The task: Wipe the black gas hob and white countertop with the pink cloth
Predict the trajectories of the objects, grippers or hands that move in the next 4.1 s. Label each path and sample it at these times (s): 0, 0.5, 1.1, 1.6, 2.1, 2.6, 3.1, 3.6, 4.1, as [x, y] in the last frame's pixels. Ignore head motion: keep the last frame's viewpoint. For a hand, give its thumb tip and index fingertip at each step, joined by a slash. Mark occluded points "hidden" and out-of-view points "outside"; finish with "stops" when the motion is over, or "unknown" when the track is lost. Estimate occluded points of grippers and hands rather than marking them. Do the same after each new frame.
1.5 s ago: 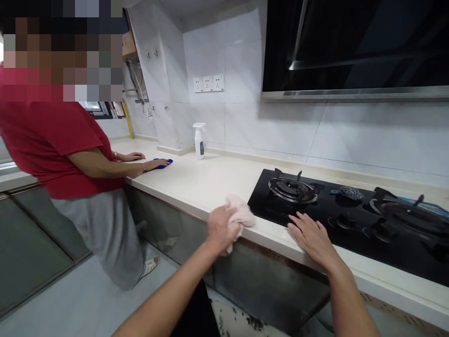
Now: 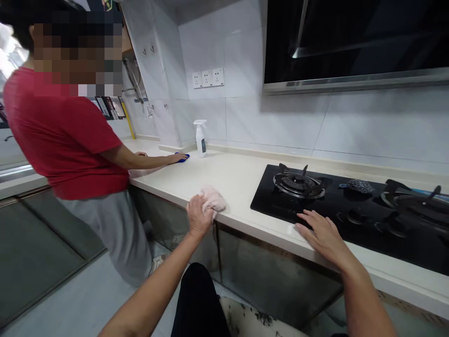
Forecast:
pink cloth: [212, 201] [289, 235] [278, 234] [285, 236] [281, 232] [277, 228] [274, 225] outside hidden
left hand: [208, 209]/[208, 200] [288, 249]/[290, 230] [233, 200]/[241, 196] [240, 199]/[240, 195] [240, 198]/[240, 195] stops
right hand: [298, 226]/[296, 217] [307, 222]/[300, 213] [251, 234]/[255, 219] [279, 224]/[282, 223] unknown

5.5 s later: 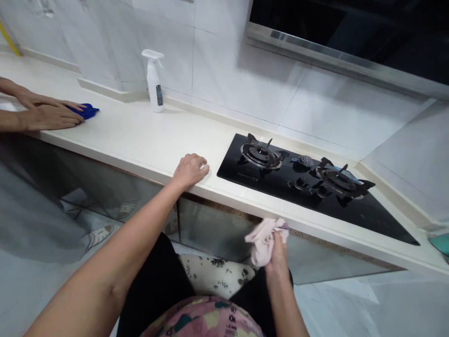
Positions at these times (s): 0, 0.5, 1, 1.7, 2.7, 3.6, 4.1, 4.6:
pink cloth: [266, 239] [265, 234] [256, 250] [298, 216] [322, 223] [293, 213] [303, 219] [345, 231]
right hand: [273, 230]/[274, 229] [273, 221]/[266, 221] [260, 243]/[263, 235] [279, 217]/[291, 204] [306, 224]/[316, 210] [281, 218]/[291, 201] [296, 224]/[299, 206] [333, 235]/[343, 220]

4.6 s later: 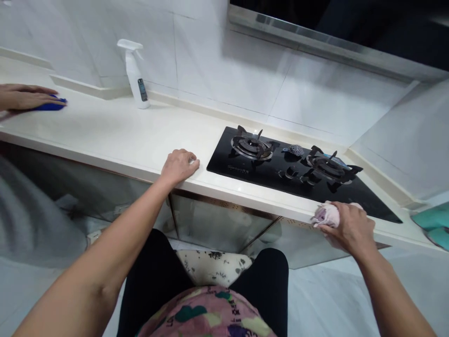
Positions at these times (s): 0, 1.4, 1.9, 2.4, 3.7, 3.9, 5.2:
pink cloth: [333, 215] [267, 197] [243, 192] [235, 190] [255, 195] [229, 188] [230, 193]
left hand: [196, 162]/[196, 163] [195, 162]/[195, 163] [199, 162]/[198, 162] [196, 163]/[196, 164] [196, 161]/[196, 163] [197, 161]/[196, 163] [251, 216]/[250, 183]
right hand: [322, 220]/[331, 205] [261, 208]/[266, 188] [236, 201]/[240, 182] [232, 200]/[230, 180] [250, 205]/[251, 188] [219, 197]/[222, 182] [272, 187]/[268, 185]

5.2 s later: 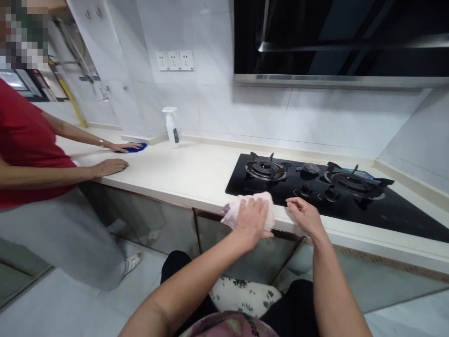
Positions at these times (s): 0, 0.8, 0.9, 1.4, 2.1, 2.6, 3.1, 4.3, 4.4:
pink cloth: [248, 212] [193, 199] [172, 193] [149, 191] [251, 215] [205, 201] [163, 189] [235, 209] [216, 204]
left hand: [271, 234]/[266, 201] [201, 213]/[199, 192] [183, 206]/[181, 188] [168, 198]/[160, 185] [279, 235]/[271, 210] [216, 218]/[216, 193] [166, 203]/[165, 180] [239, 223]/[240, 202] [220, 218]/[220, 197]

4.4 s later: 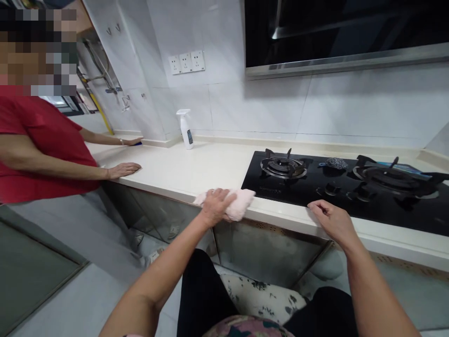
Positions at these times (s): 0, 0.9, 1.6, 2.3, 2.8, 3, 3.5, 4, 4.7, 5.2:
pink cloth: [232, 203] [217, 199] [276, 213] [193, 196] [199, 196] [221, 203] [279, 216] [265, 214] [336, 230] [417, 249]
left hand: [236, 217]/[235, 196] [223, 211]/[221, 194] [278, 230]/[282, 207] [196, 205]/[195, 189] [212, 210]/[202, 190] [236, 221]/[226, 196] [292, 236]/[286, 207] [245, 205]/[244, 193] [240, 186]/[238, 187] [249, 190]/[246, 189]
right hand: [311, 206]/[308, 209] [308, 206]/[304, 211] [308, 202]/[307, 213] [308, 208]/[305, 214] [308, 207]/[305, 211] [309, 207]/[306, 211] [312, 197]/[309, 196] [265, 215]/[265, 200] [336, 234]/[333, 217] [411, 250]/[404, 223]

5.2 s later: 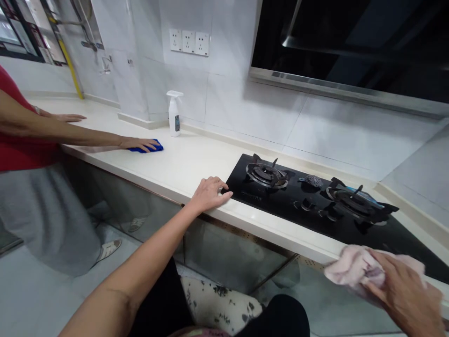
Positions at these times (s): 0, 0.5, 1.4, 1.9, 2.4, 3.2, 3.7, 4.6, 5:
pink cloth: [368, 271] [268, 228] [329, 239] [300, 227] [228, 197] [269, 202] [281, 216] [322, 231] [263, 204]
left hand: [230, 193]/[228, 192] [229, 192]/[226, 193] [224, 190]/[223, 191] [227, 189]/[225, 191] [220, 181]/[221, 180] [225, 184]/[221, 185] [223, 184]/[220, 186] [226, 186]/[222, 186] [224, 183]/[221, 180]
right hand: [364, 272]/[361, 246] [264, 221]/[263, 208] [331, 236]/[339, 222] [299, 224]/[310, 216] [214, 190]/[218, 183] [277, 197]/[280, 194] [293, 224]/[287, 210] [321, 240]/[326, 229] [247, 193]/[256, 182]

